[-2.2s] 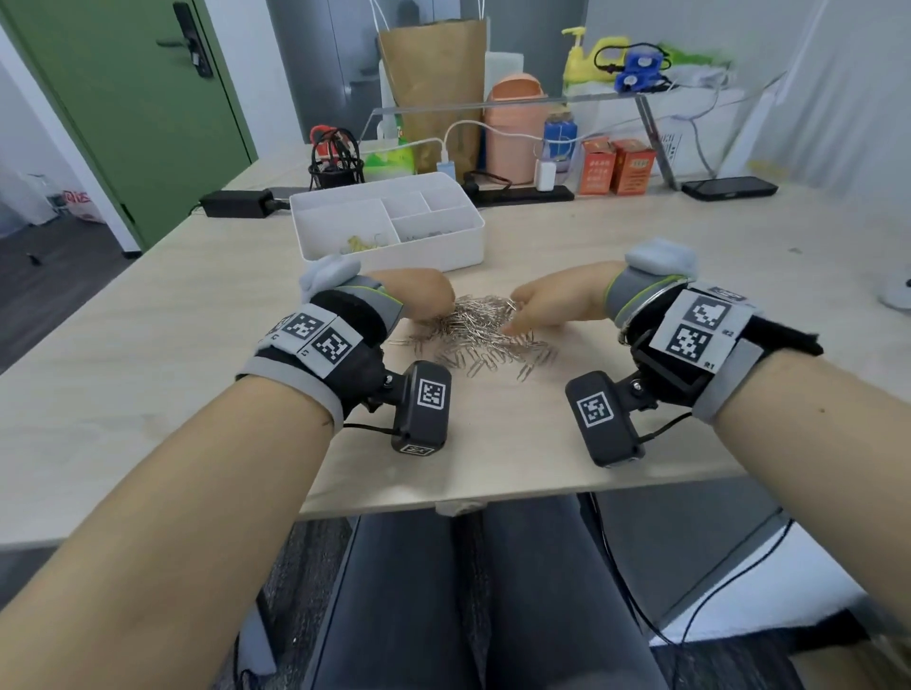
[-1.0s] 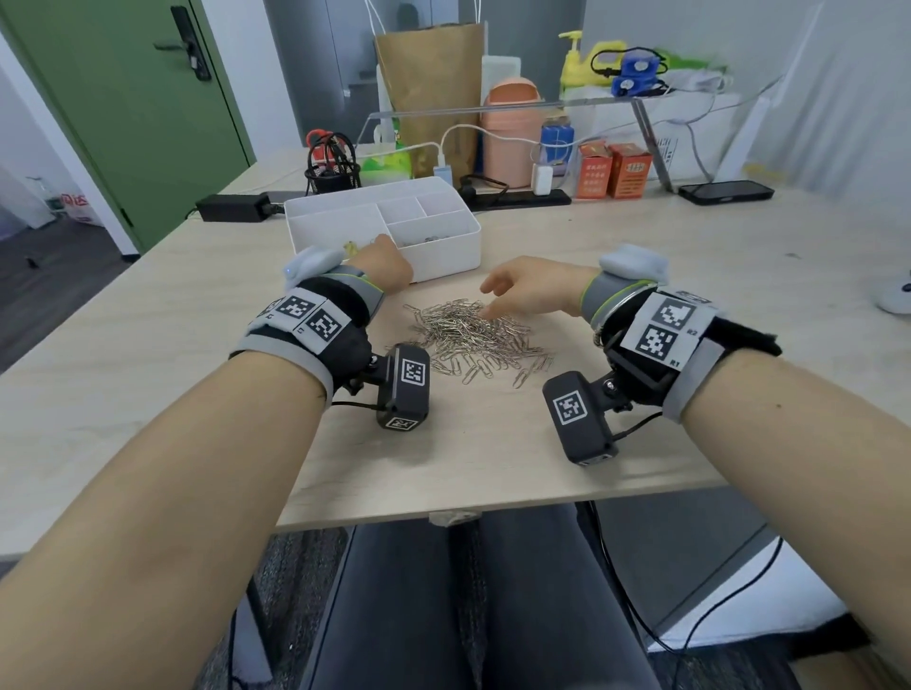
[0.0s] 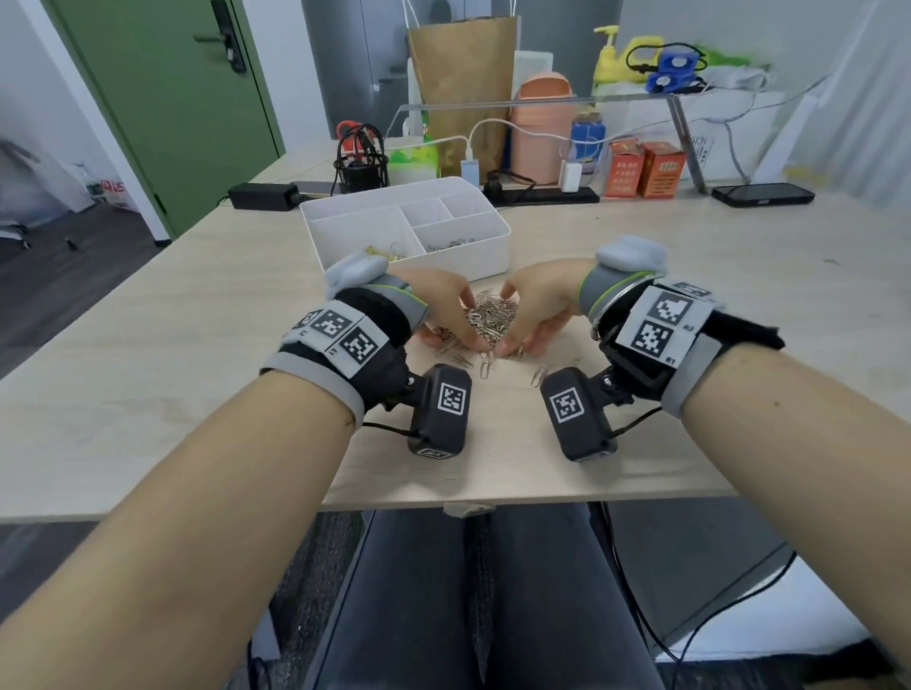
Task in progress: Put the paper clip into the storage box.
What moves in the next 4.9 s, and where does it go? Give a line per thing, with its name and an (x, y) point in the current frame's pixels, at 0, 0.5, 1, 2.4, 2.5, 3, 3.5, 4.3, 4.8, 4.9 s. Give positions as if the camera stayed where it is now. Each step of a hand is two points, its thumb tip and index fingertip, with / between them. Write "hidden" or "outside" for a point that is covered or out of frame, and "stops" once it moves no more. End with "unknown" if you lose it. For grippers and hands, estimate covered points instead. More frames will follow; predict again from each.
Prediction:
left hand: (492, 348)/(471, 308) (480, 331)/(476, 316) (475, 324)/(468, 312) (472, 223)/(476, 230) (472, 254)/(484, 259) (474, 294)/(495, 286) (460, 304)/(478, 301) (462, 362)/(442, 353) (503, 365)/(442, 341) (496, 365)/(460, 331)
right hand: (498, 354)/(504, 309) (493, 334)/(488, 304) (483, 309)/(486, 288) (492, 215)/(489, 221) (492, 240)/(493, 246) (526, 297)/(514, 294) (518, 299)/(505, 301) (507, 354)/(529, 352) (499, 365)/(518, 317) (494, 360)/(506, 310)

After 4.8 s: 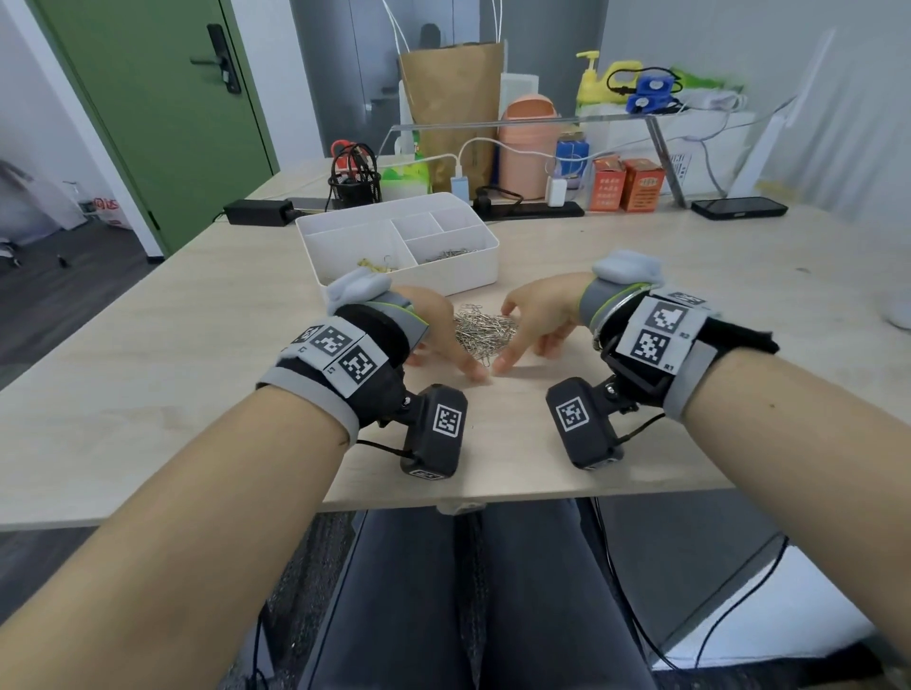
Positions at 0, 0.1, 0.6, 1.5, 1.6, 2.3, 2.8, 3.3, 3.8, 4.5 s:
bunch of silver paper clips: (483, 331) (480, 331) (472, 328) (475, 319) (475, 319) (461, 232) (476, 340) (476, 340) (476, 340) (475, 330)
left hand: (494, 370)/(434, 349) (486, 371)/(452, 339) (471, 359)/(443, 332) (467, 328)/(468, 325) (467, 328)/(465, 324) (457, 244)/(451, 239) (443, 252)/(436, 249) (463, 241)/(463, 250) (457, 310)/(474, 312) (459, 349)/(458, 345)
right hand: (489, 371)/(508, 326) (485, 367)/(496, 319) (475, 355)/(481, 304) (485, 327)/(480, 312) (484, 325)/(483, 310) (467, 242)/(465, 231) (463, 244)/(457, 239) (481, 252)/(479, 256) (495, 327)/(485, 313) (480, 345)/(478, 326)

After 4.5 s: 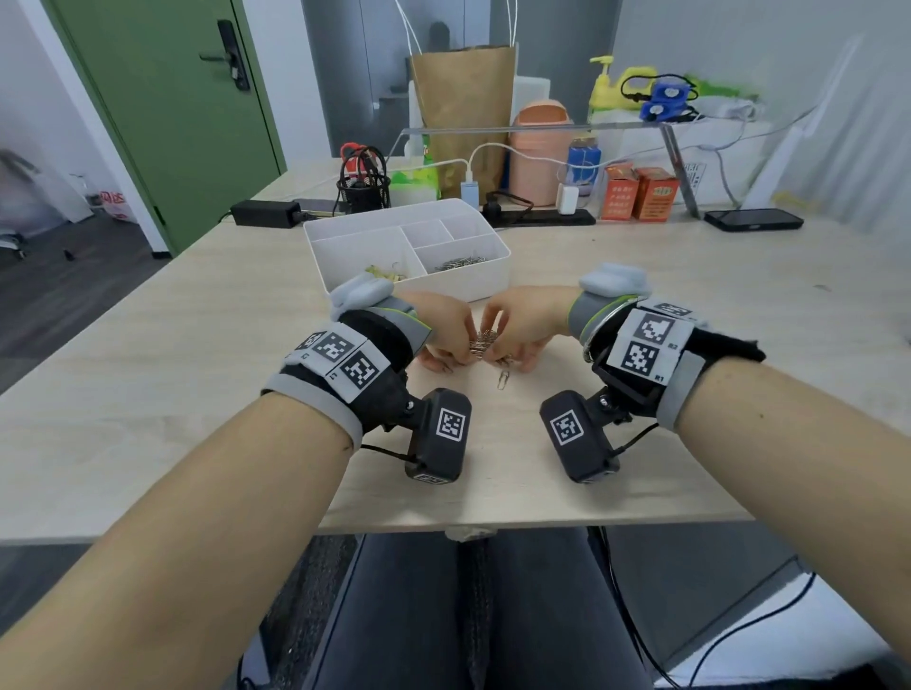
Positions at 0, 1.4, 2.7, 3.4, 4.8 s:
bunch of silver paper clips: (484, 341) (486, 304) (488, 354) (488, 354) (476, 354)
left hand: (468, 362)/(467, 357) (476, 312)/(476, 311) (479, 282)/(481, 286) (468, 388)/(435, 351) (474, 355)/(474, 341)
right hand: (489, 358)/(487, 337) (491, 305)/(490, 299) (515, 322)/(507, 310) (497, 389)/(504, 336) (485, 349)/(483, 340)

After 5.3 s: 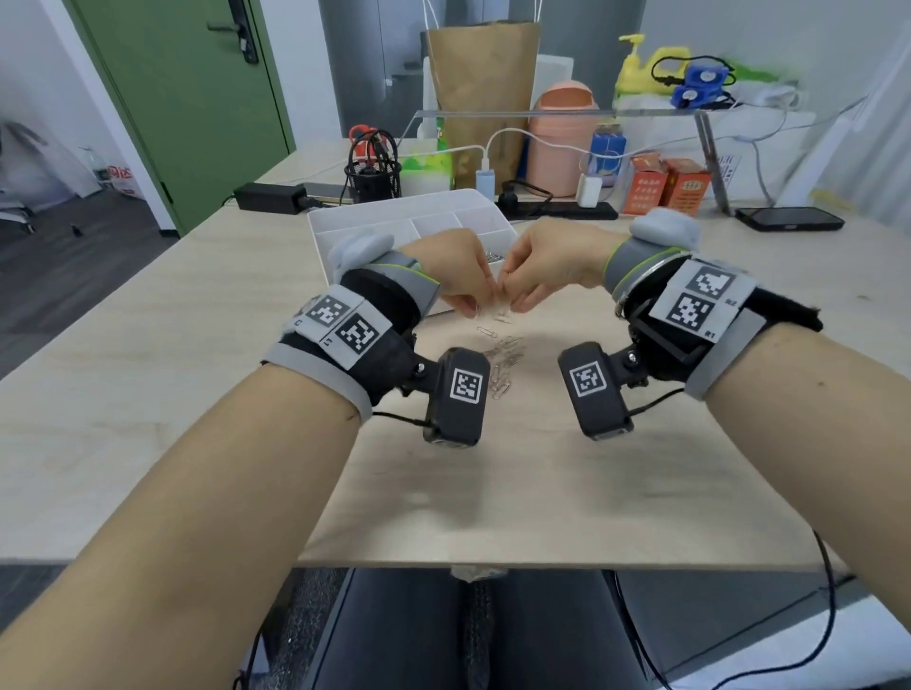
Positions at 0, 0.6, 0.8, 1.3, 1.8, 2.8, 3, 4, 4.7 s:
bunch of silver paper clips: (498, 302) (469, 260) (469, 260) (469, 260) (469, 260) (498, 358) (497, 356) (471, 324) (442, 336)
left hand: (491, 303)/(489, 302) (451, 257)/(451, 250) (455, 247)/(463, 242) (479, 342)/(464, 342) (498, 381)/(476, 374) (476, 320)/(480, 323) (473, 320)/(482, 317) (483, 302)/(501, 321) (462, 319)/(467, 344)
right hand: (507, 298)/(502, 293) (478, 247)/(478, 243) (490, 247)/(485, 242) (508, 322)/(478, 325) (517, 351)/(500, 325) (496, 355)/(501, 358) (491, 357)/(504, 354) (482, 320)/(483, 312) (513, 356)/(495, 344)

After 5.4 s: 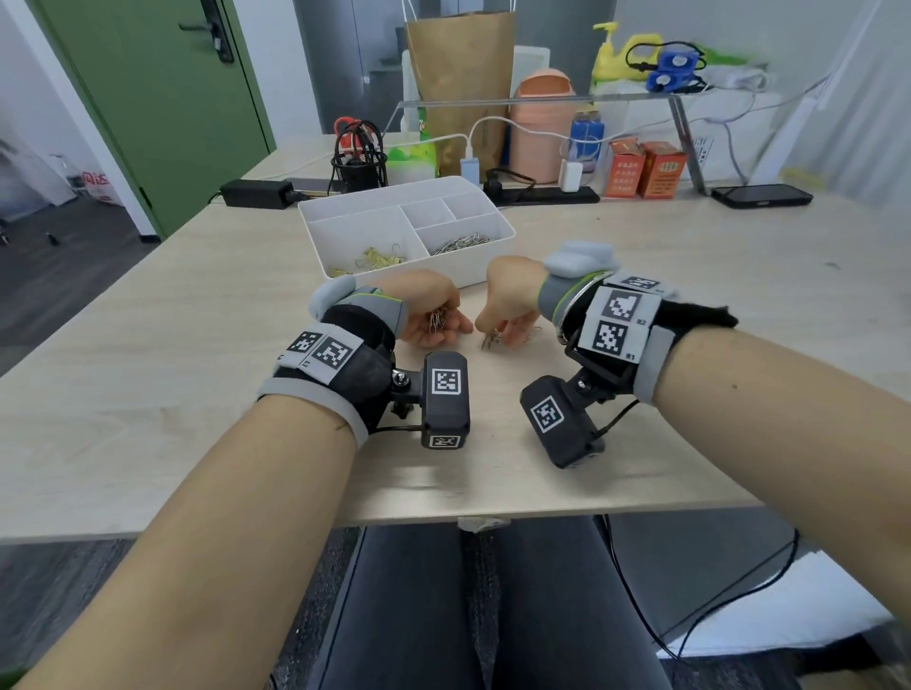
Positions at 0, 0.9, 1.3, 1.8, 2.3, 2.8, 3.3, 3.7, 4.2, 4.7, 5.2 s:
bunch of silver paper clips: (437, 319) (464, 310) (445, 317) (446, 321) (453, 309) (442, 308) (437, 315) (434, 317) (436, 319) (449, 316) (442, 312)
left hand: (453, 306)/(469, 330) (482, 291)/(483, 308) (466, 297)/(469, 317) (461, 296)/(475, 324) (478, 277)/(482, 311) (464, 296)/(465, 313) (459, 297)/(464, 318) (452, 302)/(458, 321) (452, 304)/(458, 323) (467, 284)/(478, 316) (461, 297)/(463, 317)
right hand: (481, 329)/(497, 325) (503, 300)/(512, 296) (523, 345)/(527, 335) (511, 331)/(516, 331) (472, 301)/(493, 300) (525, 325)/(524, 328) (508, 306)/(477, 318) (485, 341)/(507, 332) (484, 333)/(496, 330) (470, 290)/(479, 296) (510, 358)/(512, 347)

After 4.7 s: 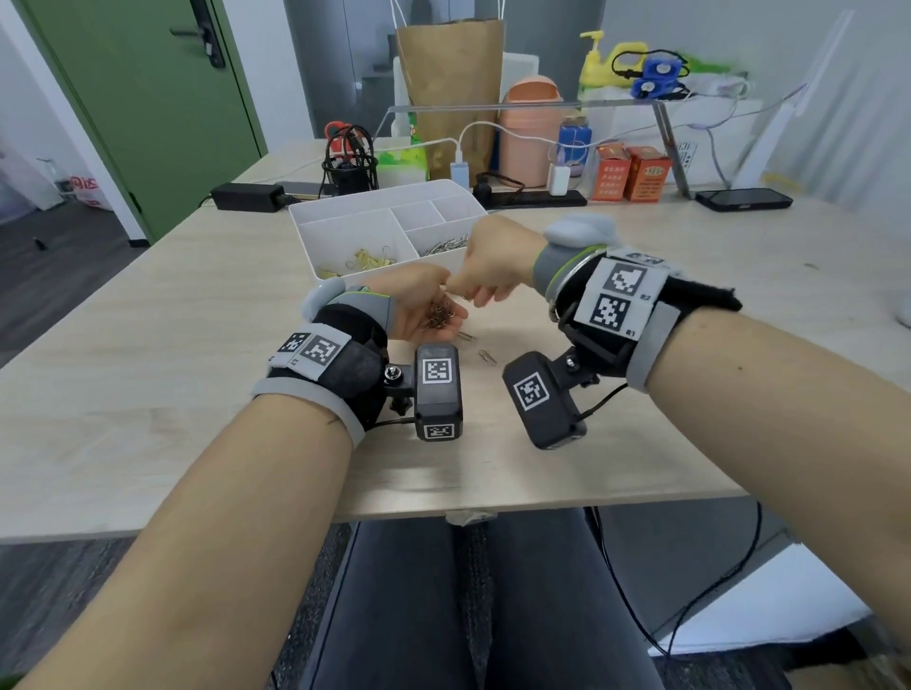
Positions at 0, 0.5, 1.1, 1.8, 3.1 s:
white compartment storage box: (396, 235) (396, 235) (396, 235) (396, 235) (432, 228)
bunch of silver paper clips: (437, 316) (430, 312) (421, 304) (465, 230) (465, 230)
left hand: (455, 284)/(465, 316) (449, 298)/(452, 317) (442, 289)/(444, 304) (458, 197)/(463, 226) (409, 249)/(405, 253)
right hand: (457, 291)/(467, 296) (497, 357)/(498, 346) (472, 333)/(467, 326) (485, 217)/(487, 223) (487, 235)/(511, 247)

